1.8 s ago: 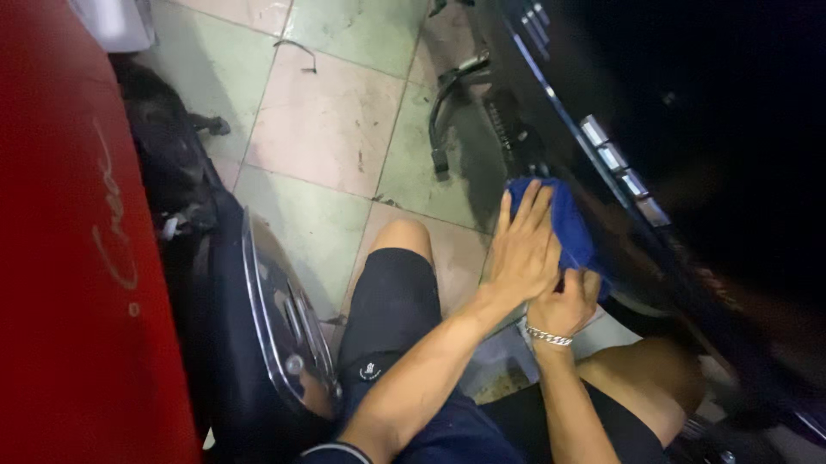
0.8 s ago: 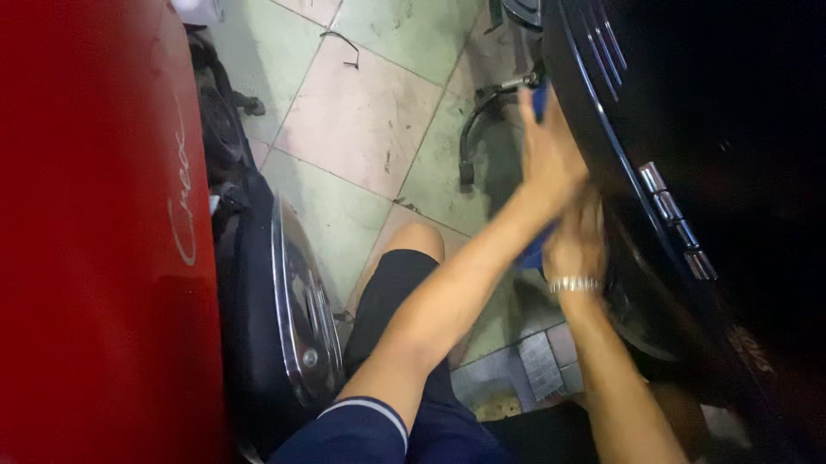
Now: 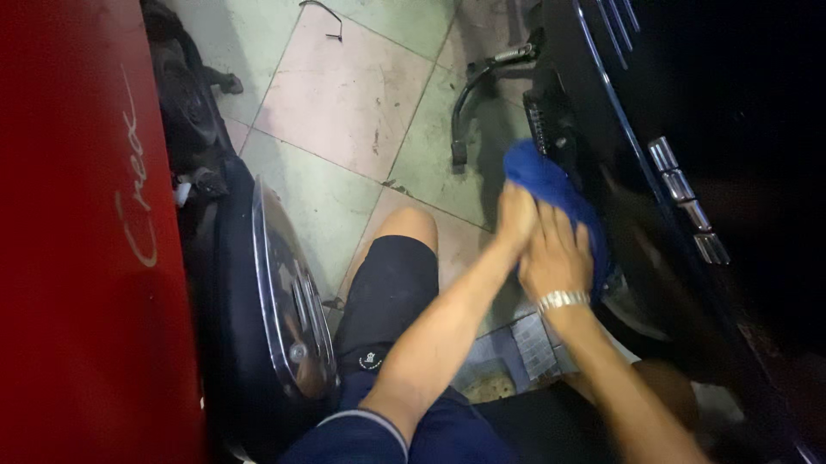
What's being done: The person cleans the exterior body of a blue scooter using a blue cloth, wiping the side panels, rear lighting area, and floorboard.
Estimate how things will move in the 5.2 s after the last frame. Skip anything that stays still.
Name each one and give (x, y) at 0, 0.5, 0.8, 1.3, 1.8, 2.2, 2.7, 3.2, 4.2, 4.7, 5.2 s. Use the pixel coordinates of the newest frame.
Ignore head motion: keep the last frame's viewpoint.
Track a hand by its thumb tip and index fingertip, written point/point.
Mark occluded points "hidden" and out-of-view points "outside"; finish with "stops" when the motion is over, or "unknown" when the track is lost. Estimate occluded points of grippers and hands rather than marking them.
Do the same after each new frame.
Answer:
blue microfiber cloth: (555, 196) (575, 234) (719, 229) outside outside outside outside outside outside outside outside
left hand: (523, 171)/(536, 173) (563, 226)/(553, 200) outside outside outside outside outside outside outside outside outside
right hand: (525, 249)/(537, 209) (577, 300)/(581, 259) (634, 354)/(684, 322) (671, 426)/(737, 421) outside/(706, 432) outside outside outside outside outside outside

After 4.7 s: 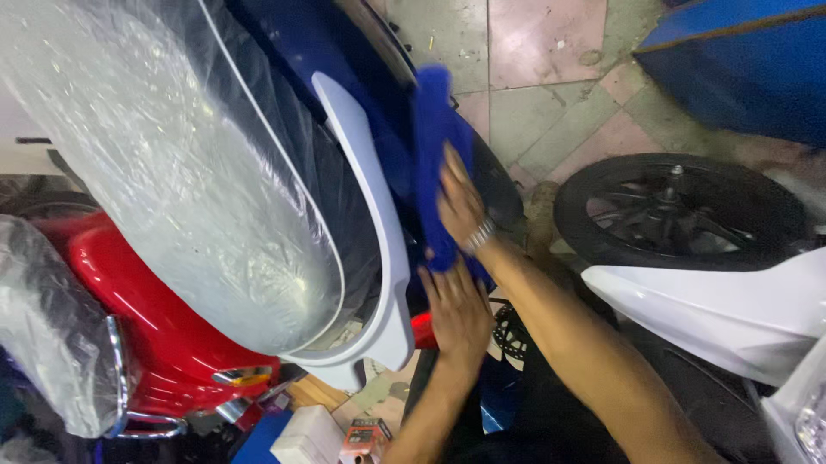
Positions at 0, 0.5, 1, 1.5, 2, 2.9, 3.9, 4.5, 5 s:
blue microfiber cloth: (439, 161) (489, 270) (391, 88) outside outside (310, 42) (382, 30) (477, 204) (473, 126)
left hand: (478, 282)/(452, 252) (495, 326)/(477, 286) (446, 201)/(385, 175) (423, 77)/(365, 85) outside/(212, 11) outside/(213, 15) (414, 77)/(430, 134) (488, 223)/(494, 249) (484, 133)/(476, 147)
right hand: (441, 186)/(444, 149) (470, 273)/(480, 254) (377, 128)/(377, 106) (279, 51)/(240, 30) outside (238, 28)/(239, 39) (366, 31)/(326, 2) (485, 197)/(477, 218) (466, 112)/(455, 132)

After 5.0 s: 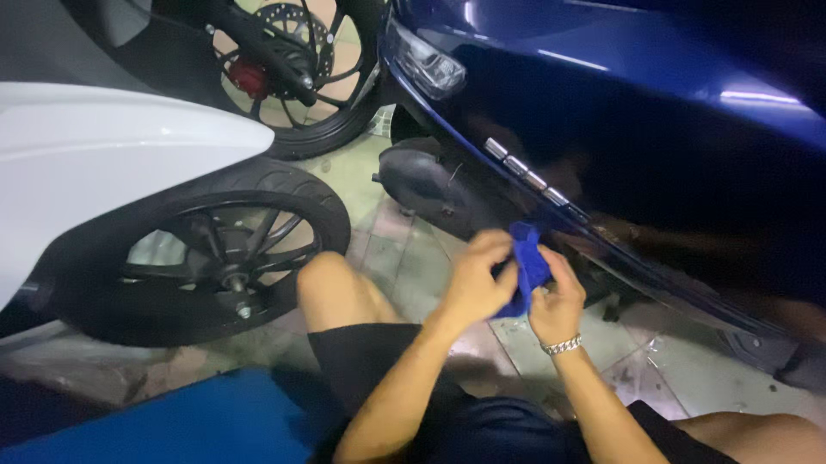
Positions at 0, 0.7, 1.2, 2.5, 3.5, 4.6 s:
blue microfiber cloth: (524, 267) (525, 286) (518, 284) (516, 320) (493, 310) (487, 316)
thin wire with connectors: (448, 187) (421, 187) (436, 199) (448, 218) (456, 229) (466, 232)
left hand: (511, 266)/(512, 242) (409, 200)/(408, 200) (413, 225)/(418, 207) (439, 255)/(432, 221) (448, 265)/(451, 241) (453, 266)/(455, 245)
right hand: (536, 280)/(539, 249) (537, 280)/(549, 260) (528, 283)/(539, 260) (522, 301)/(502, 280) (463, 255)/(459, 246) (480, 255)/(473, 250)

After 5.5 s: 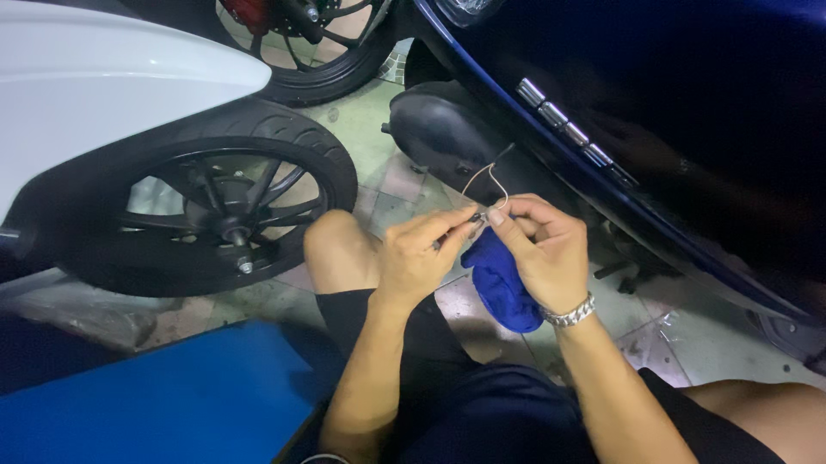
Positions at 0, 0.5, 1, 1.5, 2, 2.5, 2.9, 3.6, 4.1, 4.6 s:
blue microfiber cloth: (501, 281) (494, 274) (494, 249) (520, 187) (545, 222) (555, 249) (588, 280) (457, 144) (421, 98) (442, 172)
left hand: (470, 226)/(470, 206) (471, 205)/(467, 184) (465, 256)/(469, 219) (481, 180)/(475, 152) (466, 209)/(468, 195) (493, 235)/(495, 225) (566, 285)/(550, 249) (472, 222)/(468, 205) (373, 186)/(364, 174) (417, 186)/(398, 178)
right hand: (493, 218)/(492, 212) (498, 206)/(500, 198) (526, 246)/(518, 214) (481, 219)/(515, 180) (514, 248)/(532, 235) (562, 288)/(585, 267) (581, 289)/(593, 272) (488, 184)/(460, 135) (374, 136)/(362, 122) (411, 210)/(409, 169)

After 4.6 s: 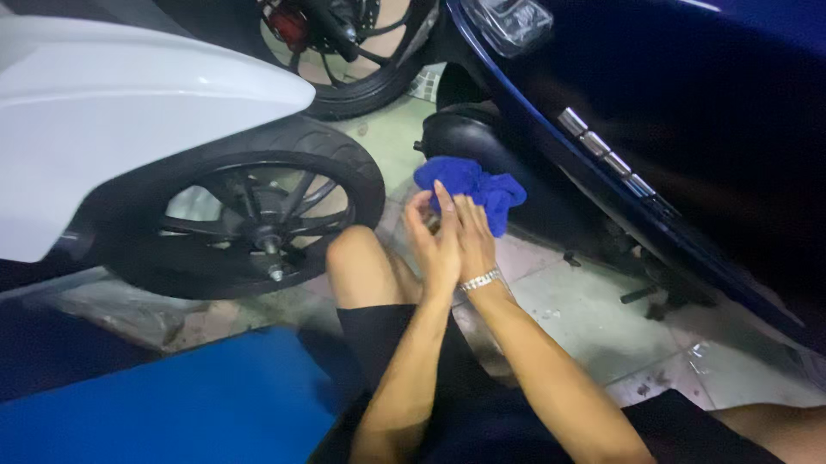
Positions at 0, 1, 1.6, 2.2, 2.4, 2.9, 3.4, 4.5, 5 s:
blue microfiber cloth: (472, 189) (479, 209) (552, 251) (583, 268) (657, 342) outside outside outside outside
left hand: (448, 204)/(430, 195) (466, 233)/(457, 223) (574, 290)/(593, 257) (580, 290)/(585, 279) (659, 349)/(684, 320) outside outside outside outside
right hand: (440, 226)/(440, 186) (483, 288)/(468, 258) (573, 318)/(588, 292) (573, 326)/(584, 302) (625, 359)/(619, 334) outside outside outside outside

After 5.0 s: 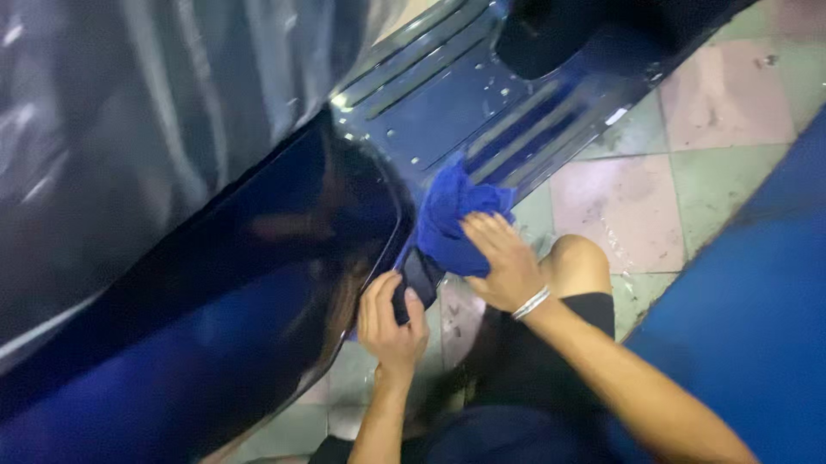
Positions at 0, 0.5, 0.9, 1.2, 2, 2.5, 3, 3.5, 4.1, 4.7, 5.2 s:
blue microfiber cloth: (458, 219) (562, 152) (594, 116) (561, 142) (520, 257) (518, 172) (502, 190) (497, 186) (447, 215) (381, 249) (371, 241)
left hand: (407, 290)/(396, 278) (465, 263)/(446, 237) (470, 269)/(451, 239) (467, 268)/(447, 237) (470, 316)/(462, 283) (441, 235)/(439, 224) (410, 264)/(414, 260) (420, 281)/(421, 273) (406, 300)/(407, 291) (362, 326)/(363, 311) (360, 320)/(364, 304)
right hand: (468, 274)/(464, 223) (536, 213)/(563, 166) (594, 135)/(609, 110) (523, 188)/(539, 155) (607, 170)/(587, 178) (543, 124)/(555, 96) (494, 176)/(498, 139) (468, 180)/(470, 147) (400, 168)/(395, 148) (374, 218)/(354, 187) (319, 93)/(316, 58)

